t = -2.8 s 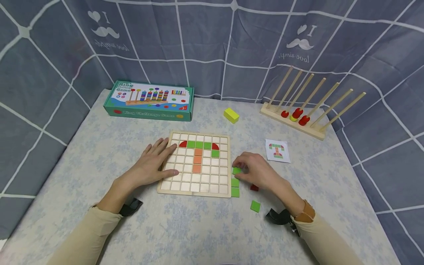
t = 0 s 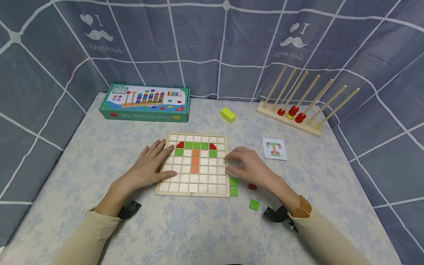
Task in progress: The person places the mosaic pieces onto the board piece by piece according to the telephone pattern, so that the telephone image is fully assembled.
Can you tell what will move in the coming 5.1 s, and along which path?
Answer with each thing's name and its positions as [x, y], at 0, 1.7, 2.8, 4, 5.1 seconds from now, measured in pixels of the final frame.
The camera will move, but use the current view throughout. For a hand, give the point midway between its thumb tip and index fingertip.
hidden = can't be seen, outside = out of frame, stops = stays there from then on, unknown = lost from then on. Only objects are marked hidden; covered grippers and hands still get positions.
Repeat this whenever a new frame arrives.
green square tile: [233, 181] [203, 176] stops
green square tile: [234, 191] [234, 191] hidden [236, 185] [185, 176]
right hand: [222, 166] [201, 177] [201, 183] [232, 186] [183, 179]

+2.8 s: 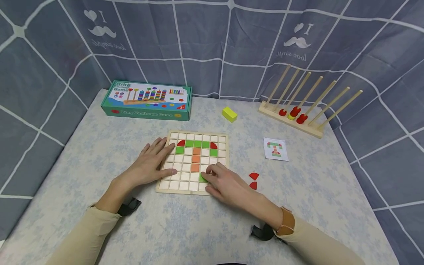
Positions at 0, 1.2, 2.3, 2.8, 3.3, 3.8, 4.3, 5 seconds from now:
green square tile: hidden [236, 184] [186, 174] stops
green square tile: [253, 206] [253, 206] [253, 206] [253, 206] [253, 206] [253, 206] [253, 204] [236, 189]
right hand: [202, 181] [233, 186] [184, 177] [184, 179] [187, 187] [222, 186] [244, 203] [230, 192]

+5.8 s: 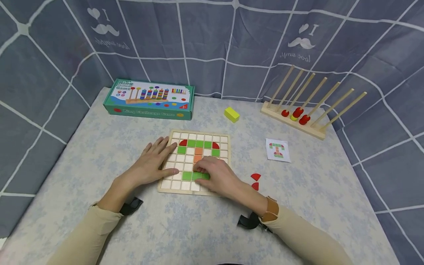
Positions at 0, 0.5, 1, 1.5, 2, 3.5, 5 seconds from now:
red quarter-circle tile: [256, 177] [256, 177] [256, 177] [257, 174] [233, 162] [190, 170] [190, 170]
right hand: [192, 178] [198, 182] [244, 170] [254, 176] [229, 164] [215, 176] [242, 186]

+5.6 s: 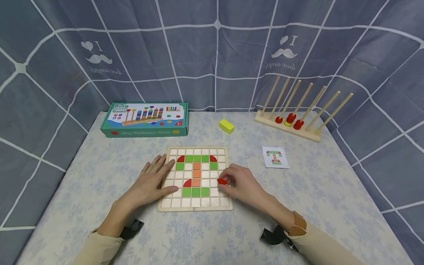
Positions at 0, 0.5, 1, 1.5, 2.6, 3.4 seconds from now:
red quarter-circle tile: [222, 181] [207, 182] stops
right hand: [217, 186] [203, 184] [200, 183] [196, 179] [210, 166] unknown

